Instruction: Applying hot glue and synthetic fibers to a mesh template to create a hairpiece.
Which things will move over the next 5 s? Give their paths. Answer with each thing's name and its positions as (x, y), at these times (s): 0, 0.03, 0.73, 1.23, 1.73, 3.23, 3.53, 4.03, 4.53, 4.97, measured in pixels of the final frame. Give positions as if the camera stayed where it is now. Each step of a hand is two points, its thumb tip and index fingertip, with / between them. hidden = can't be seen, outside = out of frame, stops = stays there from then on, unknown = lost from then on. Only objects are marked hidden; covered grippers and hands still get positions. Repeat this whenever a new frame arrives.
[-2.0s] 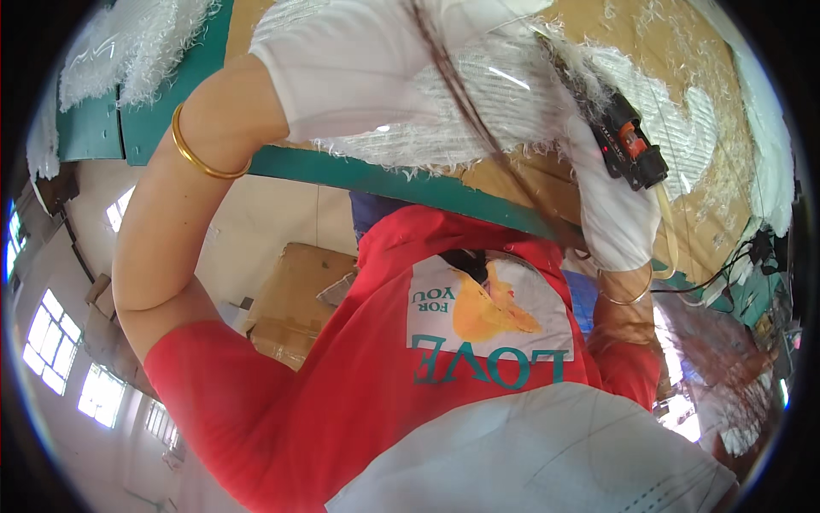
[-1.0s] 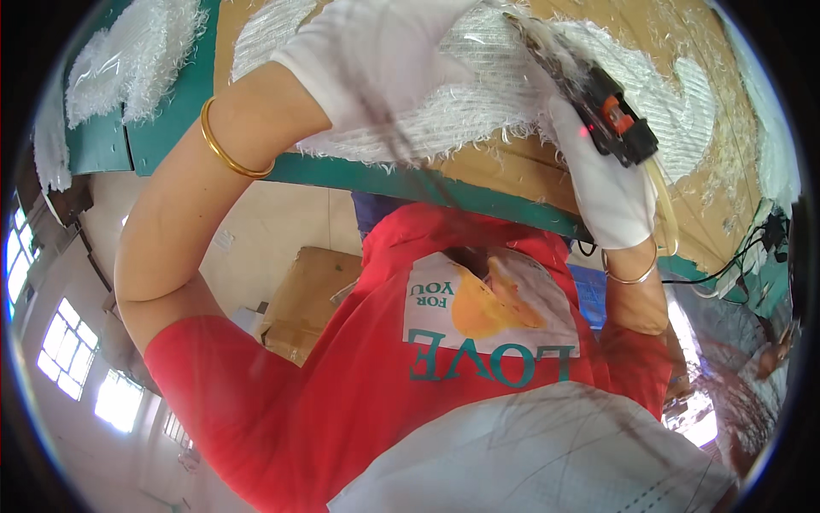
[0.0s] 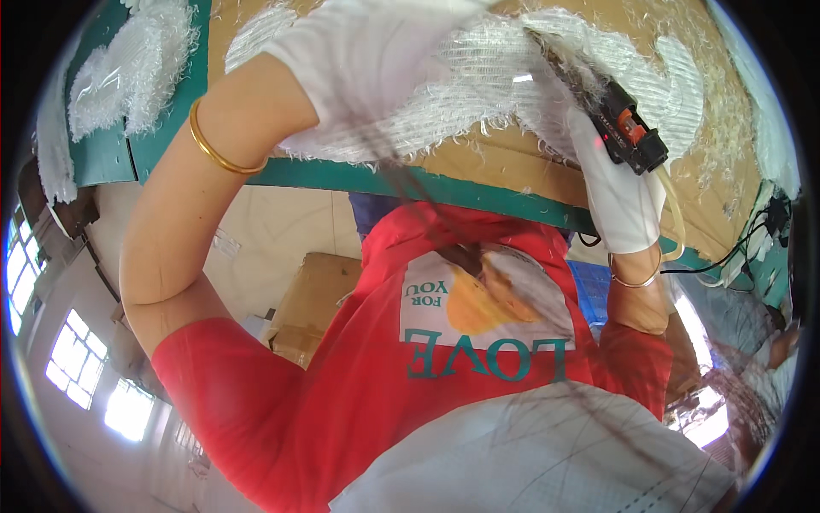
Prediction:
black and orange hot glue gun: (615, 118) (618, 120) (603, 104) (621, 117) (632, 110) (664, 135) (732, 173) (705, 131) (759, 196) (709, 185)
white mustache-shaped mesh template with fibers: (468, 74) (468, 74) (468, 74) (468, 74) (468, 74) hidden (477, 62) (509, 73) (489, 45) (489, 45)
left hand: (450, 61)/(496, 16) (448, 58)/(490, 11) (446, 51)/(493, 4) (446, 51)/(491, 6) (429, 55)/outside unknown
right hand: (562, 120)/(573, 103) (563, 120)/(574, 103) (558, 123)/(557, 97) (570, 125)/(574, 108) (589, 128)/(579, 98) (615, 126)/(623, 109) (696, 155)/(702, 143) (676, 110)/(696, 109) (743, 168)/(739, 154) (709, 175)/(692, 156)

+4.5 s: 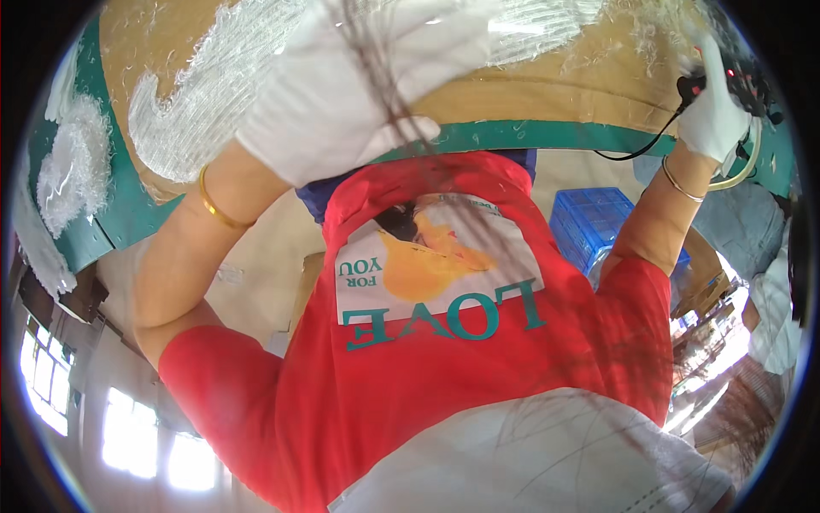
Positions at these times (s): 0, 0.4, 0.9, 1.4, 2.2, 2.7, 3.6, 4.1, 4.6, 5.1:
black and orange hot glue gun: (735, 77) (674, 71) (633, 50) (639, 65) outside outside (712, 25) stops
white mustache-shaped mesh template with fibers: (378, 28) (378, 28) (378, 28) (378, 28) (378, 28) (378, 28) (342, 12) (335, 27) (320, 37) (311, 35)
left hand: (423, 110)/(455, 44) (448, 114)/outside (450, 113)/(512, 56) (454, 98)/(509, 46) (434, 76)/(475, 44) (421, 174)/(467, 107) (381, 84)/(356, 15) (384, 96)/(380, 33) (392, 101)/(391, 44) (397, 102)/(389, 45)
right hand: (706, 48)/(697, 34) (664, 59)/(633, 41) (590, 35)/(559, 21) (612, 45)/(580, 28) outside outside (708, 52)/(719, 47) outside outside outside

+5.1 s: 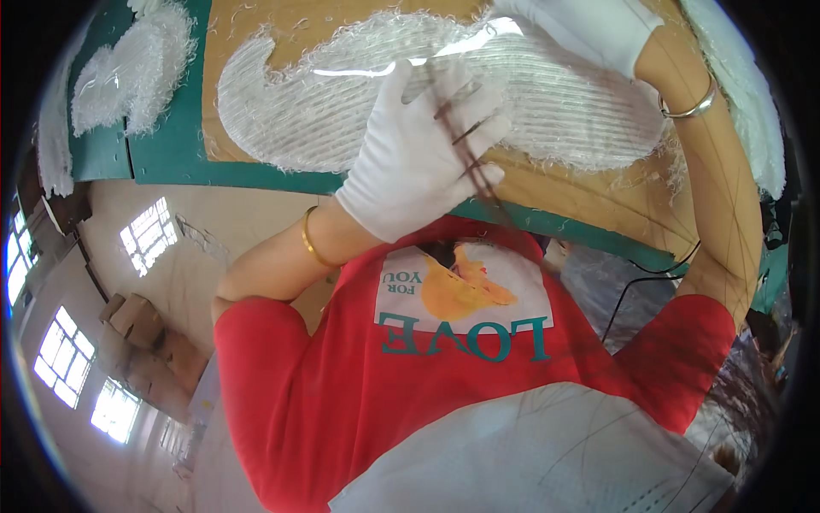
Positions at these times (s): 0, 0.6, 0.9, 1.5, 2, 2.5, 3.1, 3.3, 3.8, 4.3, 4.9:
white mustache-shaped mesh template with fibers: (442, 80) (469, 81) (480, 84) (475, 83) (462, 81) (468, 82) (464, 73) (464, 72) (475, 72) (477, 95) (459, 73)
left hand: (484, 170)/(501, 121) (509, 134)/(539, 100) (511, 138)/(545, 103) (502, 138)/(539, 105) (517, 144)/(542, 109) (523, 145)/(551, 110) (514, 46)/(515, 11) (525, 13)/(503, 1) (528, 33)/(535, 1) (483, 115)/(520, 86) (449, 117)/(496, 95)
right hand: outside (585, 30)/(573, 24) (652, 73)/(600, 53) (588, 53)/(550, 26) (572, 39)/(553, 21) (577, 23)/(555, 11) (567, 28)/(559, 22) (570, 28)/(565, 20) (570, 28)/(568, 11) unknown

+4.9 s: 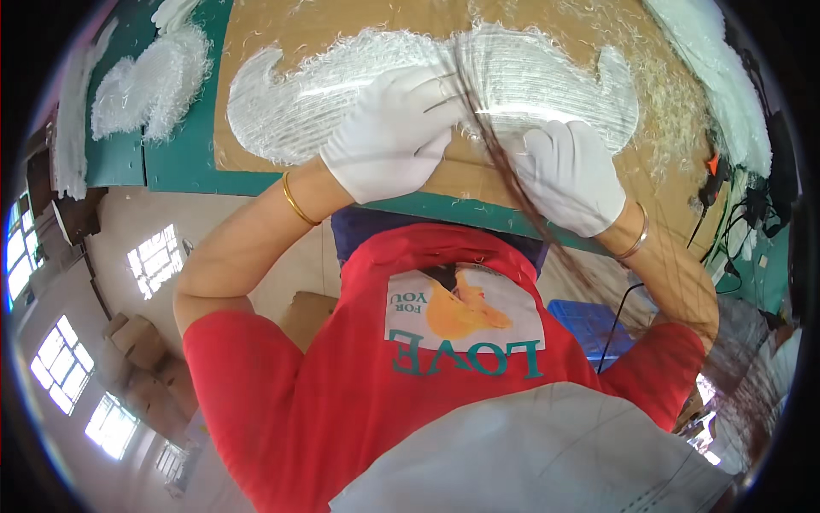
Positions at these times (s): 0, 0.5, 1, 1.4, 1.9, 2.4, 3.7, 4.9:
black and orange hot glue gun: (720, 167) (720, 167) (720, 167) (730, 176) (671, 115) (582, 78) (584, 85) (576, 79)
left hand: (435, 124)/(476, 100) (473, 123)/(484, 90) (503, 138)/(531, 125) (501, 147)/(513, 132) (432, 60)/(447, 7) (453, 76)/(471, 28) (456, 85)/(487, 21) (458, 92)/(480, 17)
right hand: (526, 162)/(524, 150) (614, 148)/(626, 123) (699, 178)/(718, 176) (714, 167)/(707, 167) (639, 127)/(625, 115) (577, 132)/(559, 100) (561, 129)/(543, 93) (552, 110)/(542, 100)

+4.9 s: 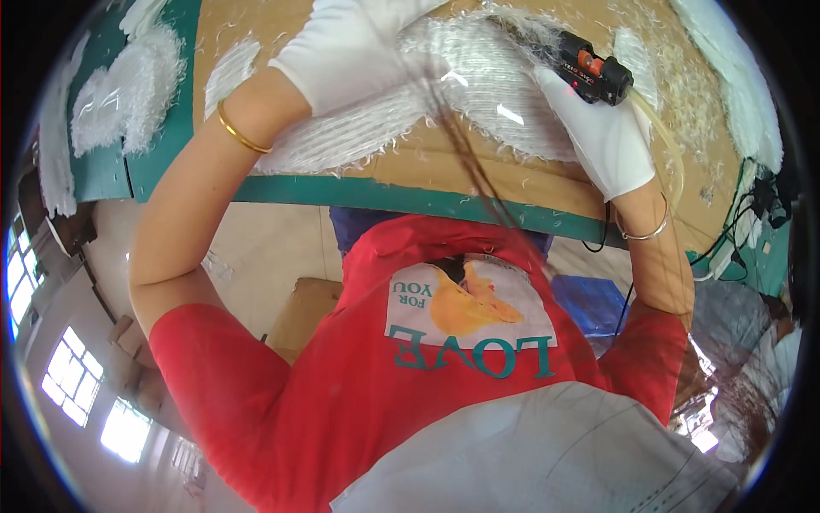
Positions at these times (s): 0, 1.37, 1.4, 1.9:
black and orange hot glue gun: (578, 62) (592, 87) (591, 89) (604, 114)
left hand: (445, 74)/outside (494, 26)/(485, 3) (502, 22)/(492, 5) (484, 20)/(468, 13)
right hand: (548, 88)/(536, 77) (575, 118)/(551, 81) (576, 120)/(553, 83) (569, 113)/(563, 96)

